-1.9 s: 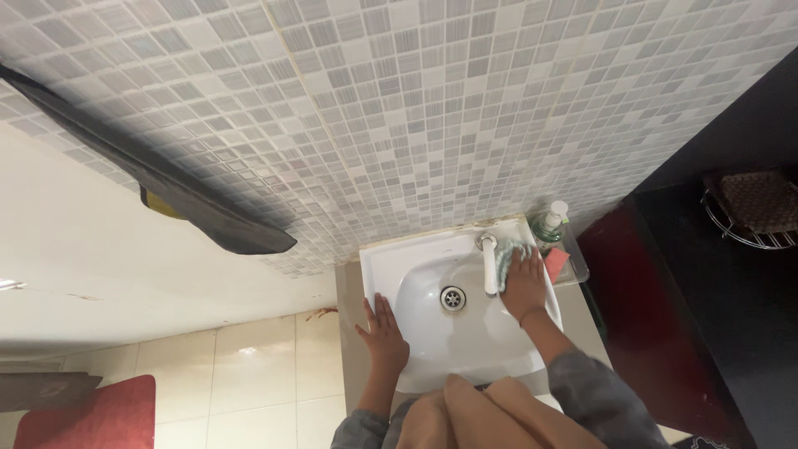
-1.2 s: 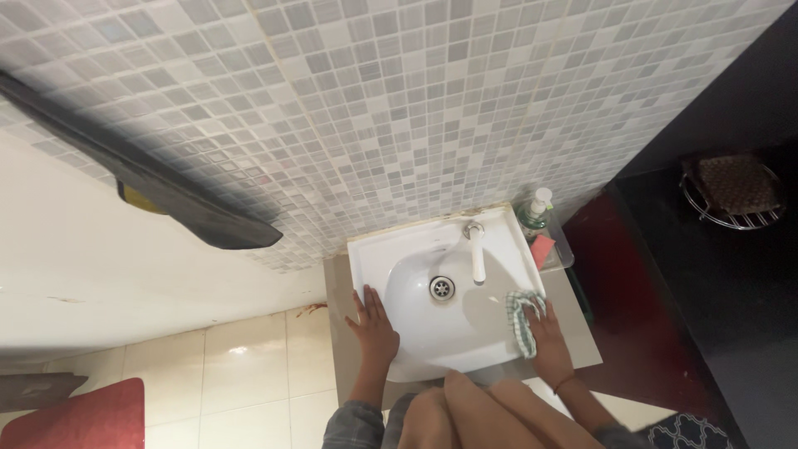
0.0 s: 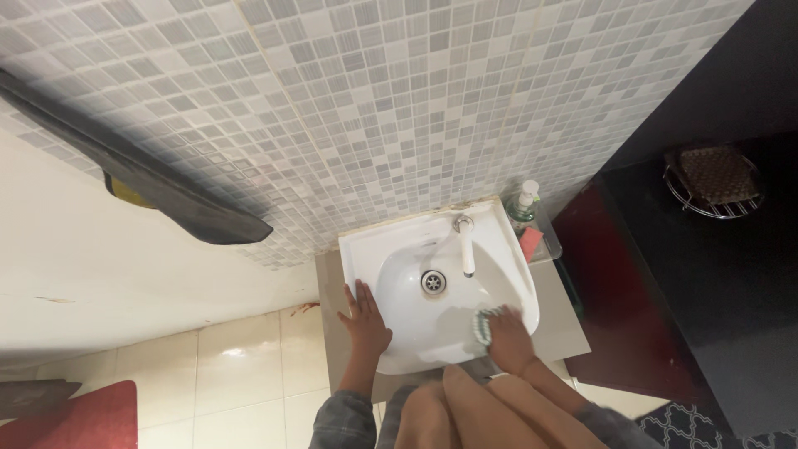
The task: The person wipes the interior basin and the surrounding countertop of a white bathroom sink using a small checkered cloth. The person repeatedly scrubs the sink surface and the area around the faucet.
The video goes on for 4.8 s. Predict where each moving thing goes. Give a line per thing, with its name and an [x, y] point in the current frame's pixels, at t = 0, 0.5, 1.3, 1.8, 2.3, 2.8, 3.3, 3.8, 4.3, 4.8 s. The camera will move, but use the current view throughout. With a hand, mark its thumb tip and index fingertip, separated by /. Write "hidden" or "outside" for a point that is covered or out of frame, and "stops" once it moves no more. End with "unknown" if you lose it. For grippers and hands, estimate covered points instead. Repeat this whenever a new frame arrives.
green and white checkered cloth: [484, 326] [481, 331] [474, 215] [510, 302] [492, 265] [483, 236] [505, 299] [479, 240] [502, 299] [475, 228]
right hand: [492, 339]/[489, 318] [496, 338]/[475, 321] [483, 236]/[484, 208] [518, 329]/[522, 293] [497, 289]/[504, 255] [491, 253]/[493, 225] [510, 325]/[517, 288] [484, 262]/[490, 231] [511, 323]/[517, 286] [481, 246]/[484, 215]

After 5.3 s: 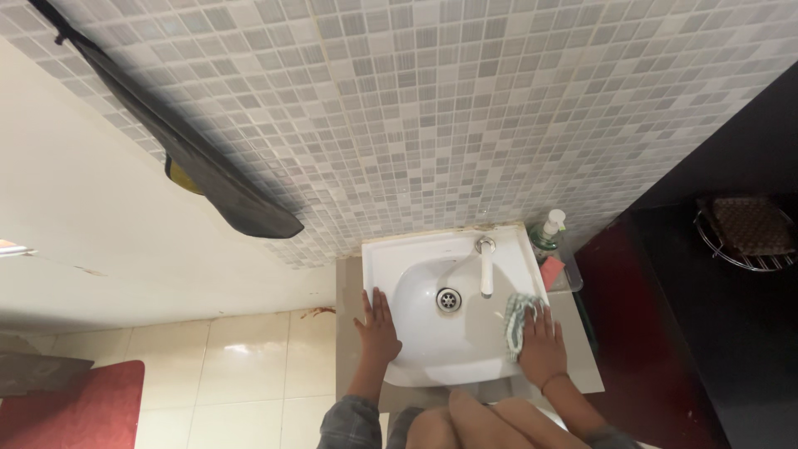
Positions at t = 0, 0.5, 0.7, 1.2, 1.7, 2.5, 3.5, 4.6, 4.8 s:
green and white checkered cloth: [516, 318] [509, 284] [500, 252] [508, 292] [463, 361] [500, 349] [489, 342] [454, 363] [463, 357]
left hand: [390, 340]/[380, 292] [395, 341]/[380, 293] [395, 342]/[380, 294] [397, 344]/[380, 295] [399, 348]/[379, 296] stops
right hand: [524, 348]/[532, 309] [516, 306]/[524, 274] [504, 270]/[512, 241] [517, 318]/[517, 280] [474, 371]/[463, 355] [508, 358]/[502, 338] [497, 350]/[495, 337] [465, 370]/[453, 350] [477, 365]/[464, 346]

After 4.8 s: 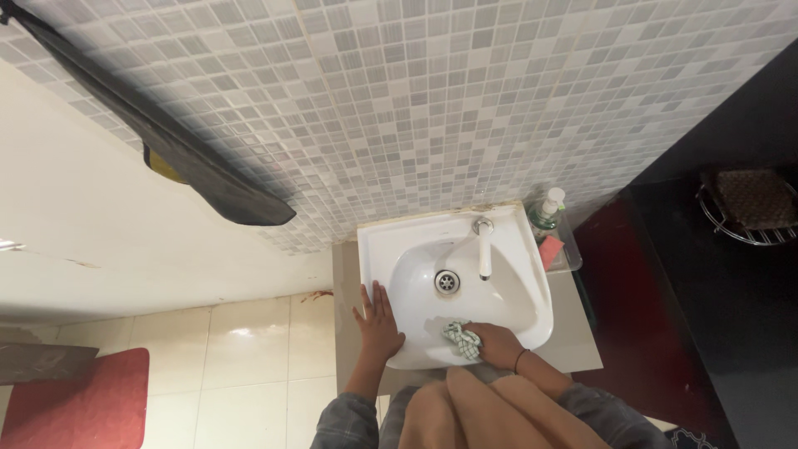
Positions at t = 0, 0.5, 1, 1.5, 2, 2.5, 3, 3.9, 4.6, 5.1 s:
green and white checkered cloth: [463, 339] [501, 320] [427, 357] [500, 349] [495, 352] [510, 322] [465, 343] [447, 346] [501, 346] [497, 351]
right hand: [476, 347]/[463, 329] [512, 332]/[504, 314] [447, 377]/[422, 344] [499, 362]/[497, 332] [497, 384]/[492, 334] [513, 350]/[513, 315] [470, 362]/[465, 331] [459, 360]/[450, 335] [504, 365]/[494, 333] [505, 371]/[493, 341]

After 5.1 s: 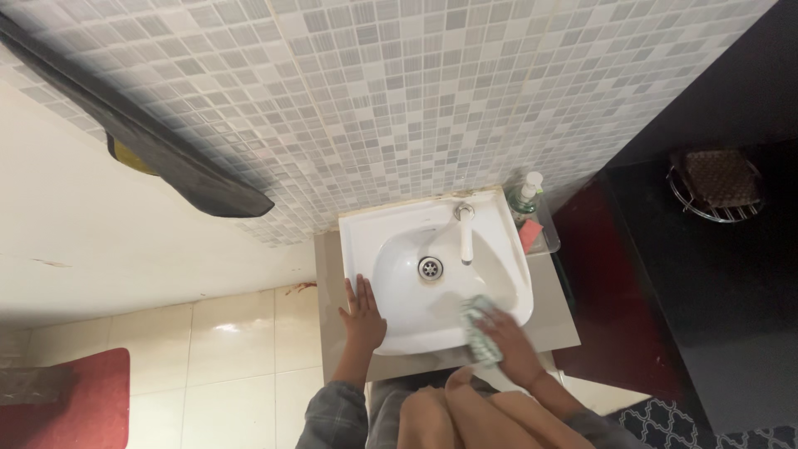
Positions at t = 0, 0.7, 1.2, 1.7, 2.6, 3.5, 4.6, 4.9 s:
green and white checkered cloth: [478, 327] [406, 339] [461, 318] [441, 330] [492, 314] [485, 307] [474, 336] [448, 351]
left hand: [379, 319]/[364, 279] [381, 319]/[362, 279] [381, 320]/[362, 279] [381, 321]/[361, 281] [380, 320]/[371, 283] [381, 319]/[372, 282] [408, 343]/[408, 319] [433, 369]/[418, 329]
right hand: [485, 346]/[473, 317] [422, 344]/[398, 328] [464, 344]/[459, 308] [446, 354]/[438, 322] [495, 336]/[490, 303] [492, 334]/[482, 304] [480, 346]/[469, 320] [459, 366]/[444, 339]

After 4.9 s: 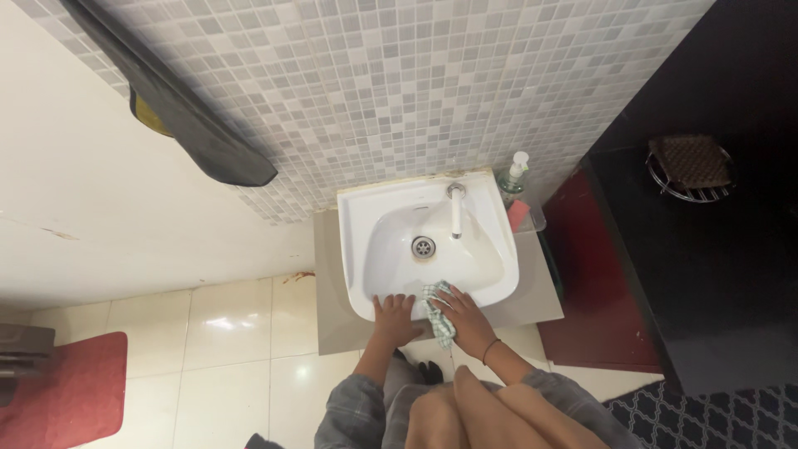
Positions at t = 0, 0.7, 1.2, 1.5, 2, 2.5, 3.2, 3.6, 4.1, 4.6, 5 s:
green and white checkered cloth: [438, 312] [456, 301] [444, 305] [459, 305] [422, 310] [481, 284] [484, 279] [441, 302] [432, 309] [508, 280] [422, 318]
left hand: [424, 331]/[410, 296] [423, 344]/[409, 297] [397, 318]/[405, 280] [392, 315]/[397, 283] [396, 316]/[400, 289] [388, 315]/[401, 286] [422, 308]/[392, 271] [406, 296]/[399, 281] stops
right hand: [448, 325]/[434, 300] [464, 313]/[458, 285] [452, 320]/[441, 294] [471, 317]/[457, 294] [430, 321]/[420, 295] [496, 297]/[481, 273] [489, 299]/[485, 272] [448, 312]/[439, 286] [445, 315]/[431, 291] [518, 298]/[513, 272] [437, 327]/[423, 308]

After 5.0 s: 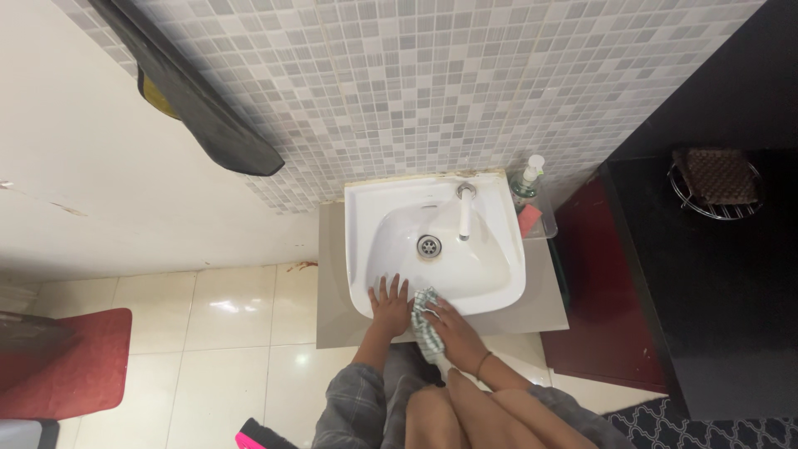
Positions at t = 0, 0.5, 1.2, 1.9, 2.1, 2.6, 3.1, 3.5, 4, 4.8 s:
green and white checkered cloth: [426, 323] [453, 304] [433, 308] [502, 268] [487, 239] [488, 223] [433, 311] [502, 300] [430, 327] [441, 337]
left hand: [414, 298]/[405, 278] [417, 300]/[406, 282] [416, 300]/[407, 282] [414, 299]/[404, 279] [414, 298]/[404, 278] [413, 299]/[403, 280] [415, 303]/[409, 291] stops
right hand: [441, 333]/[428, 313] [463, 320]/[454, 288] [448, 321]/[436, 292] [511, 296]/[506, 265] [496, 264]/[495, 234] [500, 237]/[497, 212] [453, 326]/[434, 297] [514, 309]/[509, 291] [446, 330]/[432, 307] [459, 350]/[439, 325]

